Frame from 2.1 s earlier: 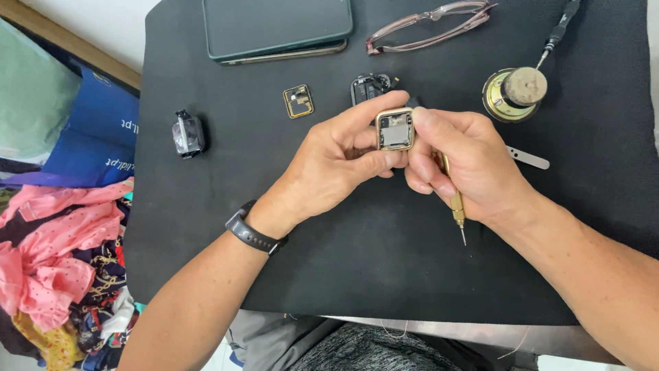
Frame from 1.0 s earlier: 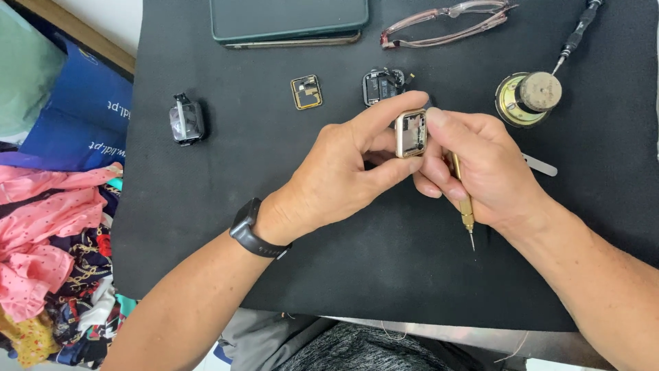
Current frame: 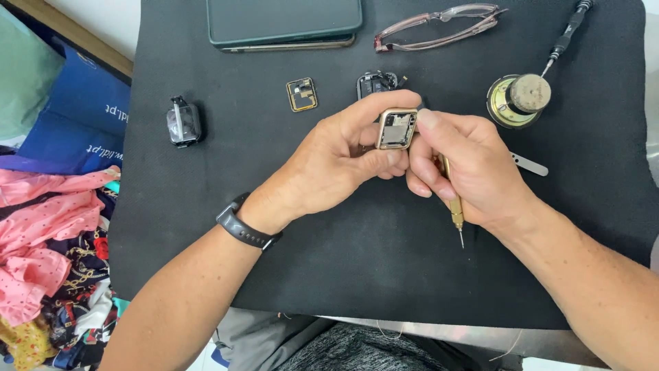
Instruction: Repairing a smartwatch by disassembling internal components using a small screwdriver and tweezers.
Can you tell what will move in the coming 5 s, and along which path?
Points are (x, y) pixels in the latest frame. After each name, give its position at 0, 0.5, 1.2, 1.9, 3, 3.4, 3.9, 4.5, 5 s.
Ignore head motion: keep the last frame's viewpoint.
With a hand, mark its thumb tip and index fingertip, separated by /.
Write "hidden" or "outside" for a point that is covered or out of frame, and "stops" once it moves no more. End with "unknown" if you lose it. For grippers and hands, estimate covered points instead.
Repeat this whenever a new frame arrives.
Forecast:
gold smartwatch case: (396, 129) (395, 130) (393, 134) (372, 169) (390, 169) (392, 173) stops
gold precision screwdriver: (452, 199) (451, 201) (448, 200) hidden (644, 109) (655, 96) (637, 79) (628, 75) (627, 75)
left hand: (402, 154)/(420, 102) (402, 152)/(420, 104) (401, 163)/(418, 111) (371, 177)/(386, 153) (380, 166)/(365, 184) (382, 177)/(390, 166) (385, 175)/(392, 166) stops
right hand: (419, 114)/(431, 178) (419, 116)/(430, 177) (414, 119)/(426, 179) (417, 269)/(386, 254) outside outside (619, 54)/(629, 75) (609, 53)/(624, 83) (605, 55)/(624, 82)

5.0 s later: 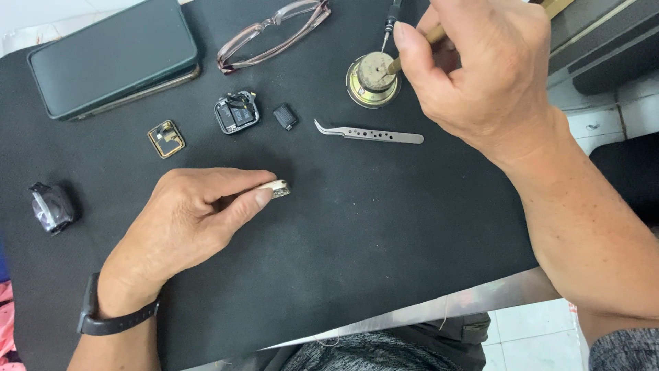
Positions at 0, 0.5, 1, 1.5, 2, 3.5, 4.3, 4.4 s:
gold precision screwdriver: (438, 33) (458, 32) (485, 41) (407, 136) (346, 200) (313, 202) stops
left hand: (267, 197)/(276, 181) (261, 184)/(273, 183) (263, 187)/(274, 192) (264, 192)/(245, 219) (275, 201)/(261, 216) (272, 180)/(255, 224) stops
right hand: (415, 19)/(436, 41) outside/(469, 23) outside (390, 114)/(391, 97) (337, 187)/(334, 150) (302, 198)/(297, 181) (295, 202)/(288, 181) (296, 202)/(288, 181)

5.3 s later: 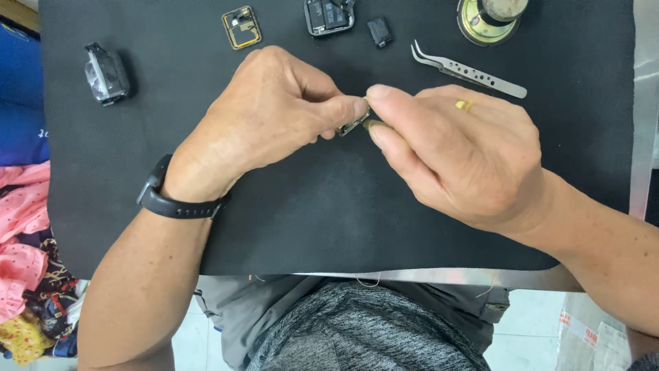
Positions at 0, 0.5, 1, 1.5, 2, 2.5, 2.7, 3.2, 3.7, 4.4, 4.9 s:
gold smartwatch case: (354, 122) (346, 123) (351, 123) (348, 109) (353, 115) (361, 129) (363, 129) (361, 121) (359, 127) (375, 136) (377, 134)
gold precision screwdriver: (375, 125) (382, 116) (389, 108) (396, 99) (427, 152) (424, 157) (422, 152) (423, 152) (441, 156) (490, 131) (582, 128)
left hand: (367, 101)/(333, 143) (353, 99)/(372, 111) (349, 106)/(373, 117) (343, 124)/(351, 124) (333, 129)/(315, 148) (347, 143)/(339, 155) (350, 140)/(338, 154) (353, 133)/(347, 143) (339, 127)/(343, 110) (369, 139)/(367, 133) (383, 157)/(366, 124)
right hand: (381, 114)/(382, 97) (374, 82)/(363, 87) (376, 78)/(343, 72) (379, 81)/(374, 71) (434, 151)/(441, 146) (428, 157)/(443, 158) (426, 150)/(445, 153) (431, 154)/(449, 152) (446, 156)/(469, 164) (487, 113)/(476, 120) (591, 114)/outside

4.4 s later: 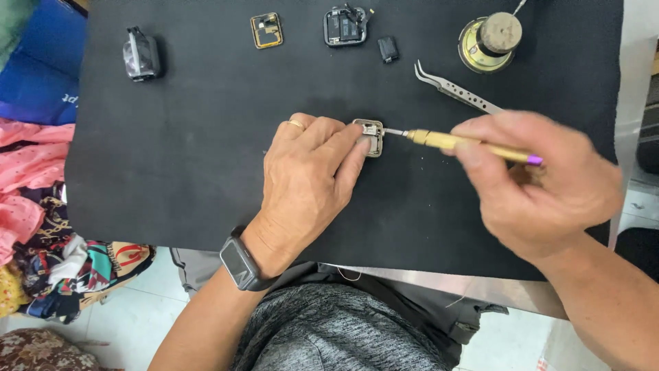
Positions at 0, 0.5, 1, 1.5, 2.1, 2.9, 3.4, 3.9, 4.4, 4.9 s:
gold smartwatch case: (369, 137) (373, 140) (353, 155) hidden hidden (302, 172) stops
gold precision screwdriver: (468, 145) (547, 153) (440, 133) (466, 118) (501, 108) (388, 136) (378, 156) stops
left hand: (362, 138)/(362, 134) (375, 162)/(364, 128) (340, 178)/(348, 141) (335, 169)/(342, 154) (355, 153)/(365, 166) (302, 192)/(300, 152) (295, 188)/(298, 154) (299, 187)/(298, 152) stops
right hand: (468, 129)/(457, 134) (558, 143)/(621, 119) (449, 131)/(465, 83) (482, 115)/(498, 71) (521, 103)/(543, 58) (396, 135)/(404, 81) (381, 155)/(391, 119) (380, 151)/(389, 110) (378, 145)/(388, 106) (374, 146)/(383, 113)

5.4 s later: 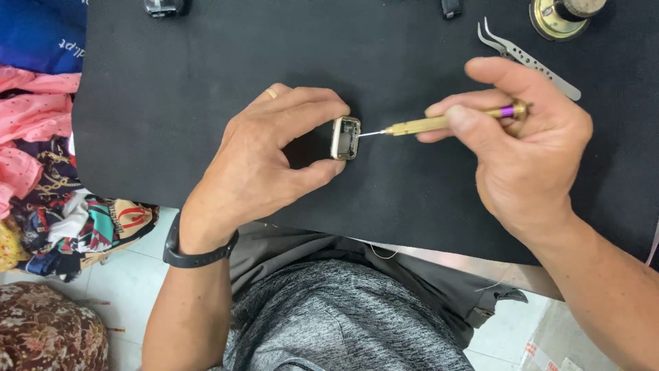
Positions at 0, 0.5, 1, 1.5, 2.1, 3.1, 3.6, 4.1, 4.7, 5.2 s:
gold precision screwdriver: (443, 122) (450, 130) (438, 139) (434, 138) (432, 135) (434, 135) (434, 134) (431, 137) (425, 151) (419, 160)
left hand: (335, 160)/(348, 119) (341, 158)/(354, 116) (348, 157)/(348, 118) (349, 158)/(346, 122) (350, 157)/(344, 121) (346, 153)/(344, 121) (345, 157)/(343, 122) (352, 158)/(344, 117) stops
right hand: (451, 109)/(468, 68) (460, 114)/(481, 81) (438, 125)/(460, 97) (436, 123)/(454, 97) (430, 126)/(451, 95) (442, 122)/(459, 93) (440, 121)/(459, 90) (434, 124)/(457, 94) (429, 139)/(425, 131) (424, 161)/(423, 154)

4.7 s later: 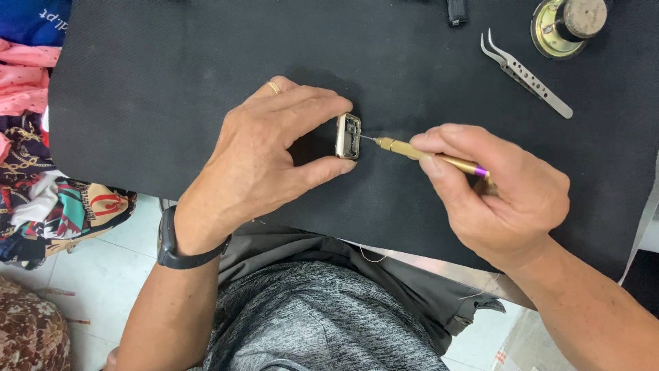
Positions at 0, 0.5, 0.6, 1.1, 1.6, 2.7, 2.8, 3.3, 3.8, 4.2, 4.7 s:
gold smartwatch case: (348, 136) (347, 136) (348, 136) (348, 137) (347, 136) (348, 136) (348, 136) (342, 130) (340, 125) (338, 120) (335, 114)
gold precision screwdriver: (427, 157) (422, 165) (421, 162) (419, 162) (422, 159) (440, 138) (442, 138) (465, 124) (470, 125) stops
left hand: (353, 159)/(349, 110) (352, 159)/(347, 114) (352, 159)/(349, 112) (352, 158)/(347, 112) (354, 159)/(345, 113) (352, 159)/(348, 116) (354, 159)/(348, 114) (340, 148)/(351, 89) (400, 157)/(399, 139) (402, 161)/(405, 145) (406, 168)/(411, 163)
right hand: (432, 145)/(429, 137) (427, 166)/(426, 160) (429, 163)/(425, 160) (428, 158)/(423, 160) (430, 155)/(424, 148) (452, 126)/(476, 86) (454, 124)/(478, 86) (496, 98)/(496, 66) (497, 93)/(482, 69) (496, 90)/(477, 72) (494, 90)/(474, 70)

